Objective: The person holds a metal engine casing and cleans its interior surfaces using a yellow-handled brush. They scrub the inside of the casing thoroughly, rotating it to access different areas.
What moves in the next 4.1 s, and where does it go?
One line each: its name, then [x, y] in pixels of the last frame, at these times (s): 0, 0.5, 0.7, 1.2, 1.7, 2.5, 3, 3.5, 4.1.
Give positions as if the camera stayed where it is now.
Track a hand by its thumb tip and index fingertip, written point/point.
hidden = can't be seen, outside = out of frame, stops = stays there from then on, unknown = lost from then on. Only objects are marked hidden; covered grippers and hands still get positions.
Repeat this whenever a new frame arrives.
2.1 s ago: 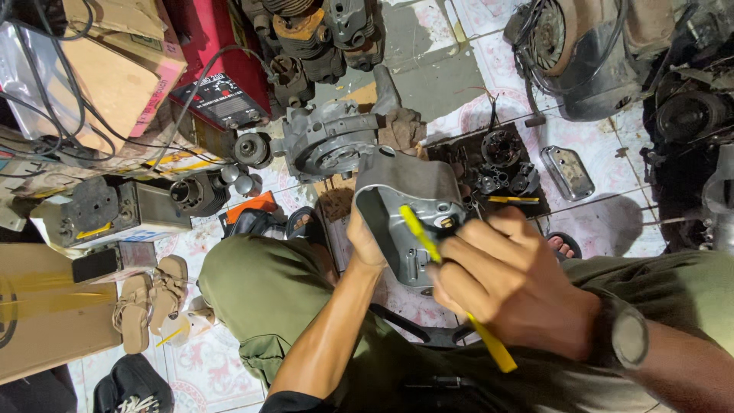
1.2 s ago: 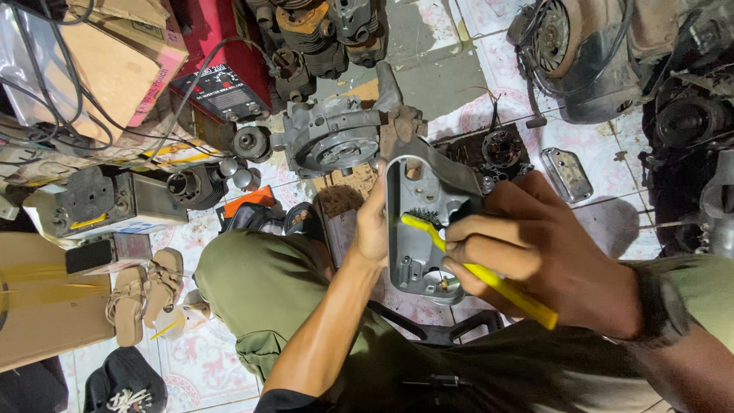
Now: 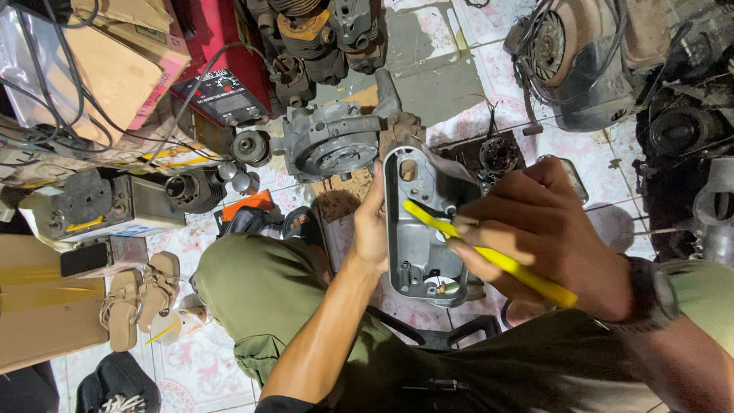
gray metal engine casing: [429, 221] [417, 208] [409, 208] [408, 208] [394, 201] [399, 188] [399, 189] [414, 197] [415, 187]
yellow-handled brush: [486, 254] [498, 272] [493, 267] [472, 264] [446, 265] [509, 210] [489, 176] [523, 175] [546, 160]
left hand: [379, 170]/[445, 189] [364, 170]/[404, 158] [354, 170]/[402, 157] [355, 168]/[409, 160] [342, 161]/[400, 157] [368, 167]/[405, 160] [372, 180]/[376, 177] [418, 225]/[384, 160] [437, 221]/[389, 156]
right hand: [447, 247]/[473, 250] [462, 270]/[482, 273] [459, 269]/[472, 263] [439, 260]/[461, 266] [423, 263]/[459, 272] [507, 223]/[479, 195] [497, 208]/[467, 179] [504, 191]/[502, 171] [508, 180]/[517, 165]

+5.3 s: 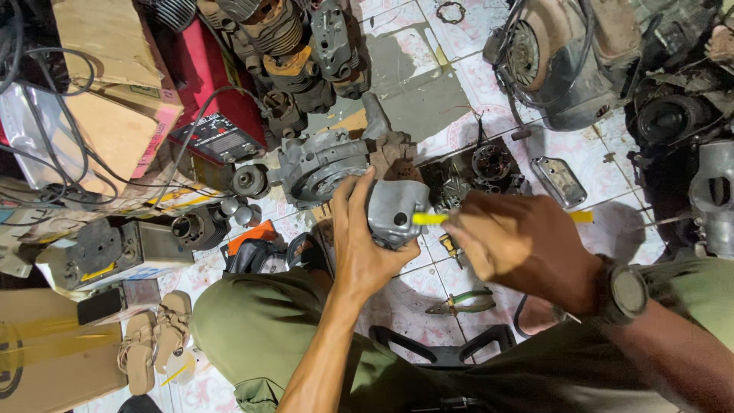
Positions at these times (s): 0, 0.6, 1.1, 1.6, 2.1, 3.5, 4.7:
gray metal engine casing: [397, 210] [398, 209] [398, 207] [416, 216] [416, 212] [393, 212] [389, 216]
yellow-handled brush: [500, 218] [503, 216] [484, 185] [471, 193] [483, 170] [489, 190] [489, 209]
left hand: [405, 243]/[370, 175] [408, 241]/[370, 172] [416, 235]/[356, 176] [443, 258]/[389, 186] [431, 251]/[395, 209] [406, 223]/[390, 219] [402, 230]/[382, 239]
right hand: [458, 233]/[466, 248] [466, 240]/[464, 237] [485, 192]/[496, 181] [458, 218]/[444, 201] [474, 195]/[470, 176] [454, 206]/[459, 210] [451, 221]/[449, 236]

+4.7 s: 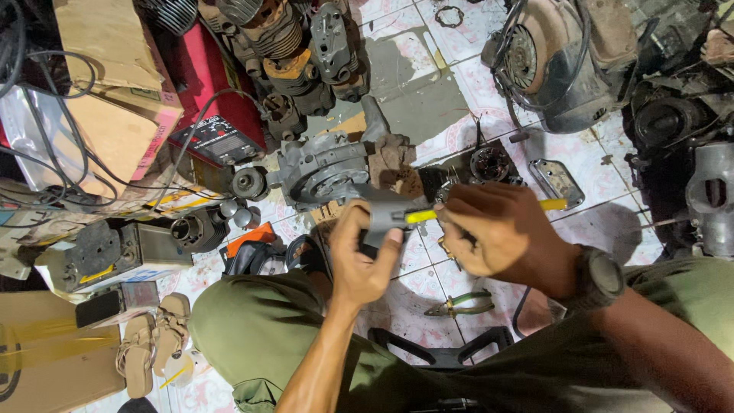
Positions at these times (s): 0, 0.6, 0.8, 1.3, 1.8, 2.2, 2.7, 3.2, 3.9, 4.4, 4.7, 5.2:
gray metal engine casing: [385, 218] [385, 220] [383, 218] [388, 221] [381, 221] [389, 225] [399, 229] [419, 240] [425, 234] [412, 220] [420, 222] [423, 212]
yellow-handled brush: [484, 211] [458, 205] [456, 198] [459, 202] [465, 196] [449, 199] [447, 205] [459, 211] [461, 207] [465, 204] [473, 206] [481, 189]
left hand: [398, 232]/[379, 241] [326, 214]/[342, 223] [322, 208]/[338, 217] [331, 207]/[349, 216] [319, 204]/[337, 214] [328, 206]/[343, 213] [342, 202]/[363, 195] [363, 196]/[382, 198] [373, 199]/[388, 204] [366, 195]/[382, 204] [378, 197]/[391, 208] [371, 188]/[383, 201]
right hand: [447, 223]/[445, 238] [449, 214]/[445, 199] [443, 210]/[439, 197] [431, 222]/[443, 227] [439, 212]/[437, 212] [433, 203]/[433, 188] [429, 217]/[433, 202] [434, 217]/[446, 204] [434, 223]/[441, 203] [451, 214]/[456, 199] [471, 219]/[466, 202] [475, 198]/[472, 184]

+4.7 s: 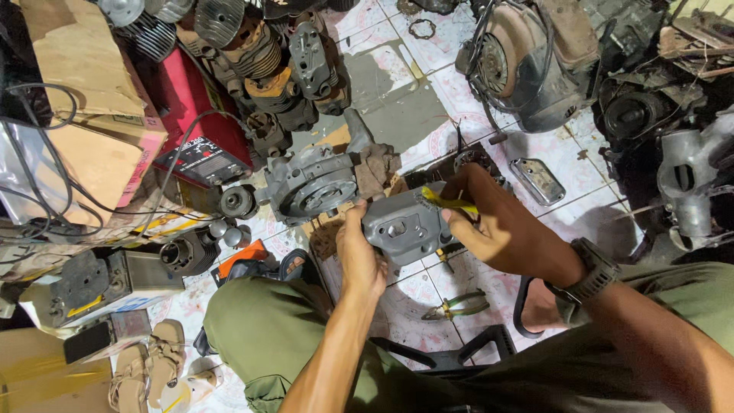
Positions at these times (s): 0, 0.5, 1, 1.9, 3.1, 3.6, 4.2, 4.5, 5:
gray metal engine casing: [408, 225] [410, 215] [402, 208] stops
yellow-handled brush: [456, 204] [462, 188] [471, 187] [468, 183] [476, 176] [475, 175] [458, 183] [465, 177] [468, 178]
left hand: [366, 204]/[380, 214] [358, 195]/[371, 207] [356, 199]/[371, 190] [353, 196]/[367, 188] [353, 194]/[371, 196] [354, 196]/[368, 201] [352, 196]/[364, 203] [351, 193]/[366, 192] [355, 195]/[370, 201]
right hand: [455, 217]/[450, 201] [458, 197]/[454, 184] [436, 203]/[433, 210] [434, 187]/[439, 197] [446, 189]/[445, 183] [444, 187]/[444, 187] [434, 199]/[424, 199] [435, 192]/[436, 197] [438, 195]/[440, 196]

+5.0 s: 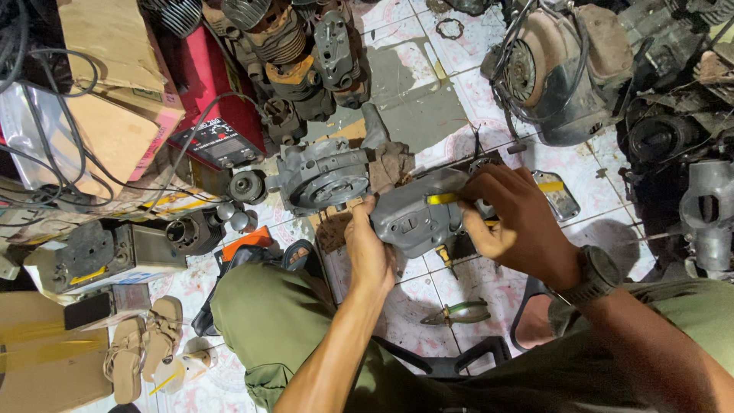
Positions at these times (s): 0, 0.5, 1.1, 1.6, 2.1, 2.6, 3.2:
right hand: [460, 207]/[463, 208] [462, 207]/[465, 206] [462, 209]/[468, 211] [464, 210]/[469, 213] [462, 212]/[463, 208] [474, 202]/[476, 199] [468, 203]/[475, 207]

